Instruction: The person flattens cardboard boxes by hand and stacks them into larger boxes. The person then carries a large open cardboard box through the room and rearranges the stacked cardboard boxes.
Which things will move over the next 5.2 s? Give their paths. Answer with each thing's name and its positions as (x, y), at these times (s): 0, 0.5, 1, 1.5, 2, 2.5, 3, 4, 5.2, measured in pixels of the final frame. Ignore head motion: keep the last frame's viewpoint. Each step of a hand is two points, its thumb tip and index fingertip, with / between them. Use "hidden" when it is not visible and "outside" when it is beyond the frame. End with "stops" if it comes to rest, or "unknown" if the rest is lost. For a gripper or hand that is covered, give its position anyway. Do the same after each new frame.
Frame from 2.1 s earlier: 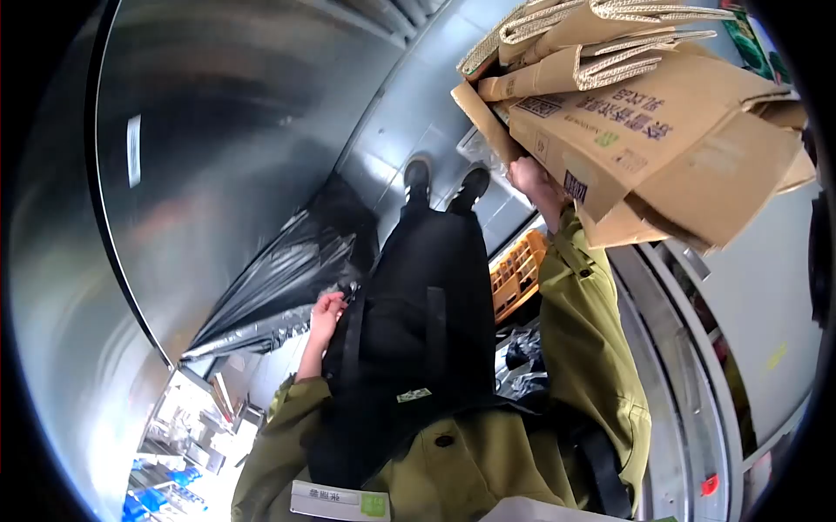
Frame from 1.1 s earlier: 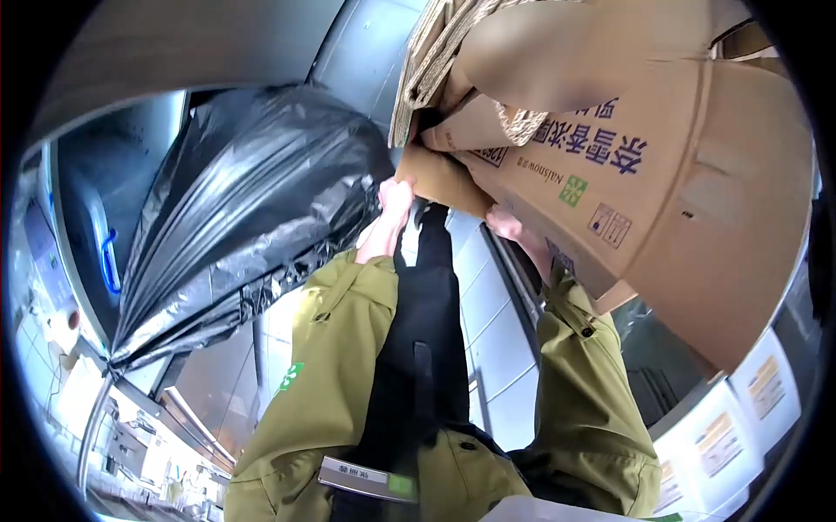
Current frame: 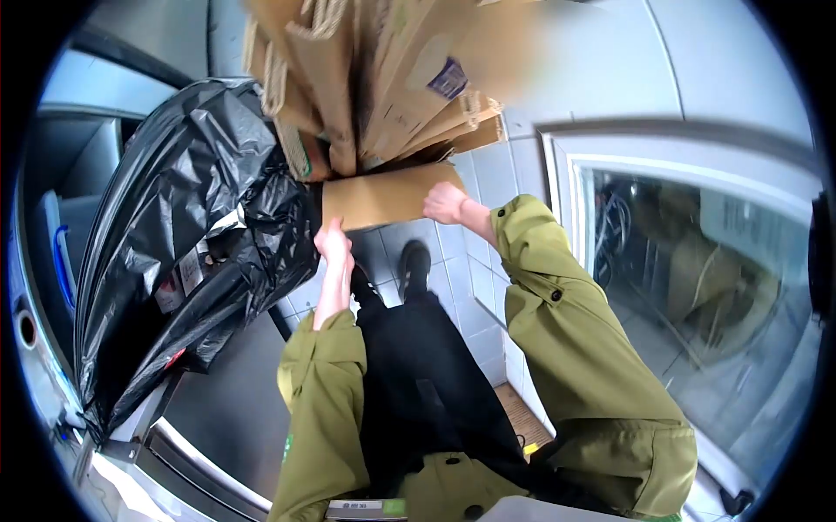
brown box packed with flattened cardboard: (379, 104) (425, 306) (451, 381) (434, 470) (434, 486) (439, 504) outside outside outside
left hand: (339, 218)/(340, 219) (386, 356)/(386, 359) (392, 416)/(392, 416) (392, 477)/(393, 479) (394, 495)/(395, 495) (407, 498)/(407, 497) (421, 515)/(422, 513) outside outside
right hand: (433, 214)/(440, 215) (456, 341)/(457, 342) (430, 399)/(432, 398) (433, 461)/(434, 458) (430, 480)/(432, 477) (445, 496)/(447, 493) (455, 509)/(457, 506) (459, 521)/(459, 520) outside

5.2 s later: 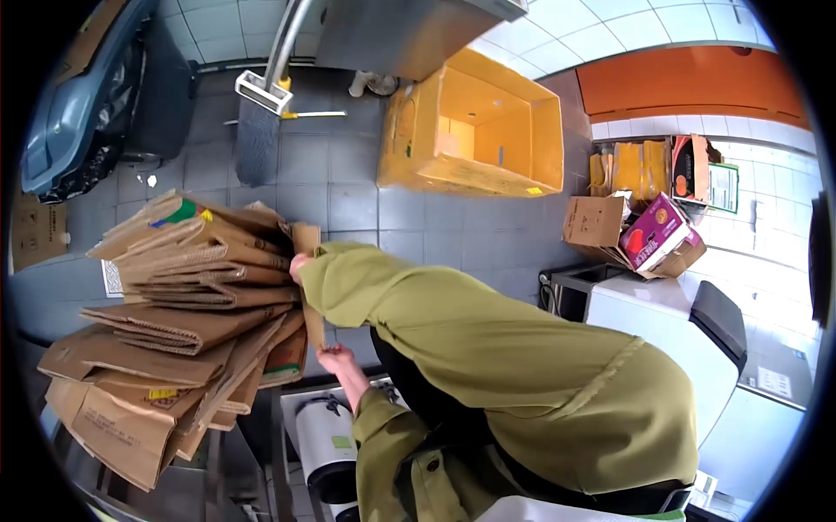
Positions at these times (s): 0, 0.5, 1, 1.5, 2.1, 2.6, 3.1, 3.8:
brown box packed with flattened cardboard: (196, 320) (315, 286) (363, 253) (363, 253) (363, 253) hidden hidden hidden
empty open yellow cardboard box: (473, 130) (473, 130) (473, 130) (460, 141) (559, 197) (600, 181) (614, 128) (619, 57)
left hand: (315, 346)/(319, 347) (393, 300)/(399, 297) (527, 241)/(526, 238) (438, 122)/(418, 119) (592, 168)/(590, 173) (635, 140)/(630, 138) (642, 85)/(637, 79) (638, 26)/(634, 25)
right hand: (306, 273)/(311, 268) (407, 233)/(412, 228) (550, 210)/(551, 208) (549, 168)/(550, 173) (611, 229)/(614, 236) (636, 238)/(635, 245) (659, 180)/(657, 185) (659, 94)/(659, 99)

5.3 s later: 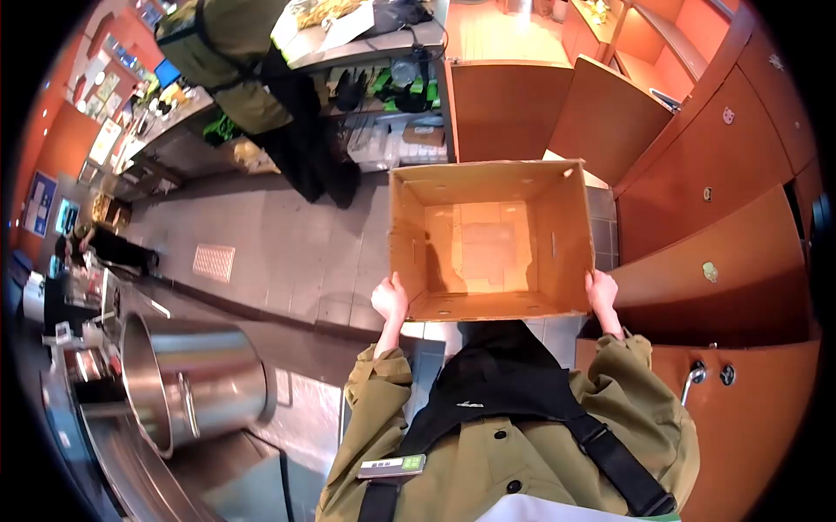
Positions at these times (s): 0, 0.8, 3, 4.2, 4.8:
empty open yellow cardboard box: (489, 240) (446, 155) hidden hidden hidden
left hand: (396, 273)/(392, 286) (386, 170)/(380, 171) unknown
right hand: (588, 274)/(593, 280) (503, 169)/(508, 174) outside outside outside

